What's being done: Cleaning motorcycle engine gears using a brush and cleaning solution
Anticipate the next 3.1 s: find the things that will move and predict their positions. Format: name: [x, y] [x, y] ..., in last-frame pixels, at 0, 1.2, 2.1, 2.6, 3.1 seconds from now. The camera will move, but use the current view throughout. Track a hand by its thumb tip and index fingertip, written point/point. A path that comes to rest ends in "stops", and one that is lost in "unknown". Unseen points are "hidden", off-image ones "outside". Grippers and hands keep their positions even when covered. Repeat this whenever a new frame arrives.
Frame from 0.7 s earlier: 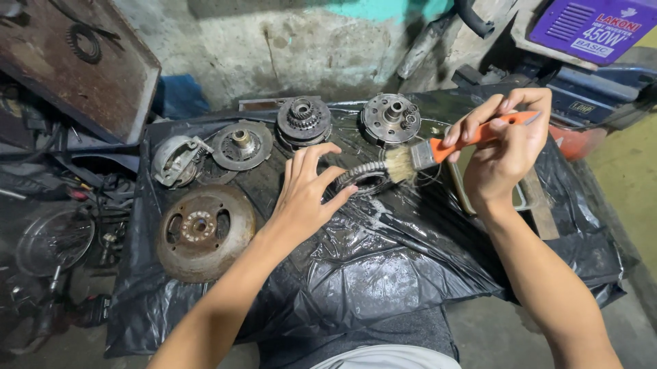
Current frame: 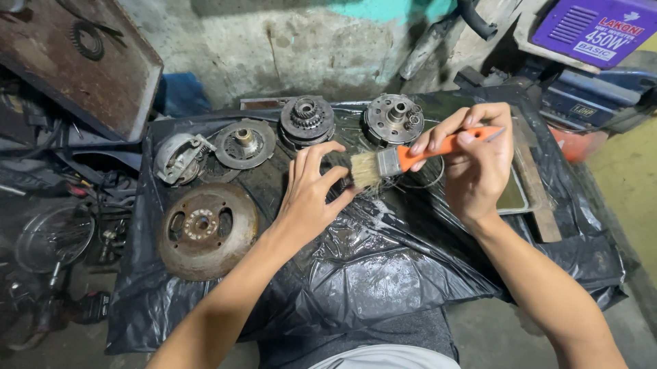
orange-handled paintbrush: [423, 152] [428, 149] [479, 144] [450, 148] [446, 150]
toothed metal ring gear: [361, 179] [359, 185] [381, 182] [376, 183] [375, 182]
left hand: [359, 190]/[346, 181] [361, 185]/[353, 176] [369, 190]/[362, 179] stops
right hand: [464, 133]/[470, 127] [471, 129]/[480, 122] [525, 121]/[536, 113] [493, 130]/[505, 124] [486, 132]/[501, 126]

